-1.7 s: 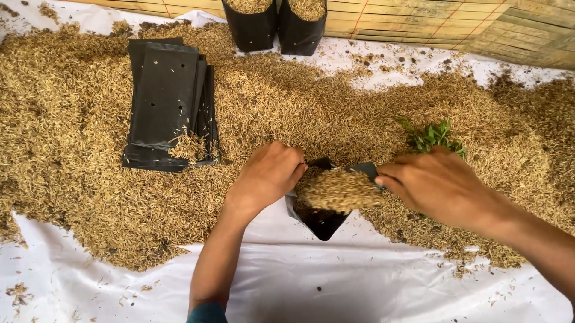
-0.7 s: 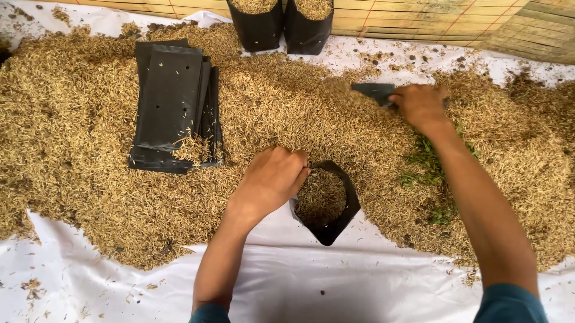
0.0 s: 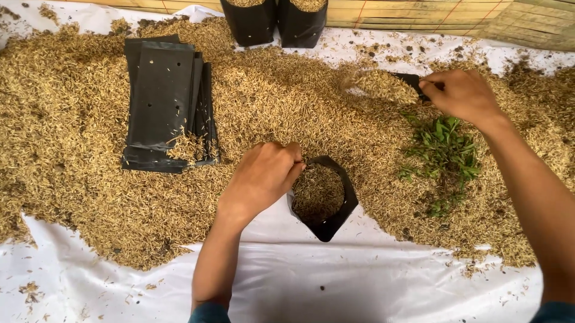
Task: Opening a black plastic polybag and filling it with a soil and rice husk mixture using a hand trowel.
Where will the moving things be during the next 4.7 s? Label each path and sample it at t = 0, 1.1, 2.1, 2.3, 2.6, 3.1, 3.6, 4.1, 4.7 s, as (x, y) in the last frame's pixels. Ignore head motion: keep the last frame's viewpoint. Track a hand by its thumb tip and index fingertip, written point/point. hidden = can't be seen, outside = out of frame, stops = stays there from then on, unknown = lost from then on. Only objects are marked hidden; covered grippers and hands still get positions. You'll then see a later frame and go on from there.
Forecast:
dark hand trowel: (406, 85) (422, 118) (381, 80) (410, 76) (407, 110) (371, 175) (409, 118) (377, 191) (362, 207)
right hand: (423, 83)/(424, 82) (465, 110)/(465, 97) (398, 80)/(398, 81) (425, 73)/(425, 75) (434, 110)/(427, 103) (404, 164)/(406, 145) (415, 150)/(413, 125) (361, 183)/(361, 191) (363, 192)/(365, 198)

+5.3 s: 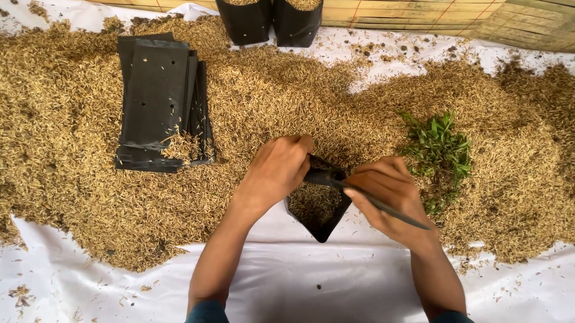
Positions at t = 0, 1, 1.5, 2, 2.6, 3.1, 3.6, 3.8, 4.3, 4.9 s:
dark hand trowel: (364, 196) (377, 194) (358, 203) (349, 213) (369, 231) (360, 212) (362, 196) (352, 204) stops
left hand: (300, 158)/(303, 160) (305, 153)/(315, 149) (300, 151)/(306, 148) (299, 152)/(305, 147) (308, 147)/(310, 148) (288, 149)/(298, 149) (302, 145)/(307, 147) (303, 143)/(306, 145) (295, 150)/(301, 147) (298, 153)/(302, 149)
right hand: (346, 187)/(349, 192) (363, 185)/(366, 192) (346, 200)/(343, 197) (335, 212)/(331, 205) (360, 230)/(354, 226) (352, 211)/(344, 201) (352, 198)/(351, 188) (344, 200)/(338, 186) (341, 194)/(340, 188) (336, 195)/(334, 186)

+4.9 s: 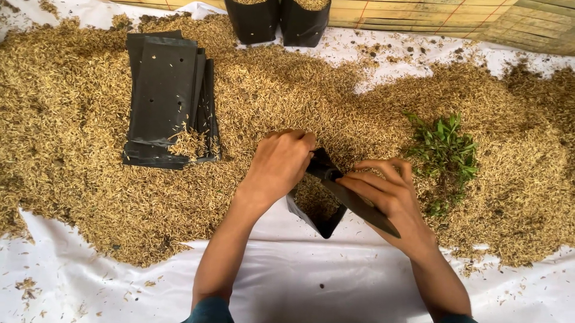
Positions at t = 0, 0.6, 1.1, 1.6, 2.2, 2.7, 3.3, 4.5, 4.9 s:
dark hand trowel: (354, 201) (364, 228) (369, 233) (374, 211) (364, 190) (374, 187) (376, 180) (379, 63) (339, 72)
open black plastic polybag: (317, 196) (325, 199) (324, 199) (320, 197) (319, 195) (317, 194) (321, 188) stops
left hand: (302, 152)/(306, 149) (331, 165)/(339, 162) (328, 164)/(332, 155) (289, 150)/(299, 152) (311, 146)/(315, 125) (320, 223)/(288, 163) (319, 218)/(291, 156) (319, 216)/(294, 155) (318, 211)/(296, 156)
right hand: (340, 195)/(338, 187) (349, 230)/(344, 219) (357, 236)/(353, 223) (367, 209)/(362, 198) (358, 191)/(358, 190) (362, 181)/(360, 184) (362, 171)/(359, 173) (398, 86)/(396, 69) (353, 91)/(342, 78)

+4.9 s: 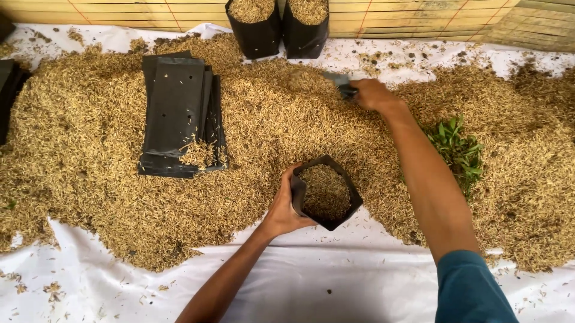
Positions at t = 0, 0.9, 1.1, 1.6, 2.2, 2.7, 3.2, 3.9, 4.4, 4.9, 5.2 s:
dark hand trowel: (341, 85) (384, 59) (359, 75) (315, 84) (385, 95) (353, 172) (387, 104) (345, 93) (393, 91) (368, 153) (376, 155)
right hand: (356, 102)/(345, 91) (415, 68)/(402, 53) (383, 86)/(374, 79) (319, 90)/(315, 87) (410, 91)/(407, 89) (370, 167)/(368, 153) (416, 100)/(408, 90) (358, 99)/(355, 99) (408, 89)/(412, 90) (388, 150)/(388, 140) (393, 143)/(399, 134)

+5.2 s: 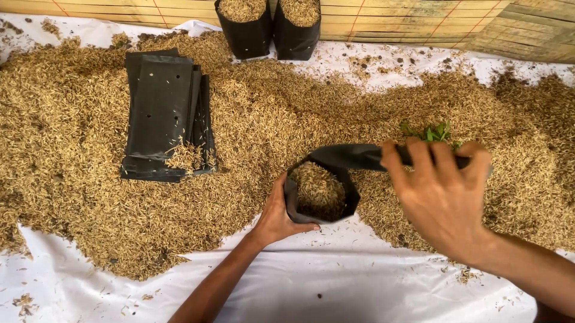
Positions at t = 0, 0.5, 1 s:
dark hand trowel: (373, 157) (433, 149) (386, 197)
right hand: (390, 145)/(396, 136) (390, 167)/(394, 154) (361, 197)/(361, 192)

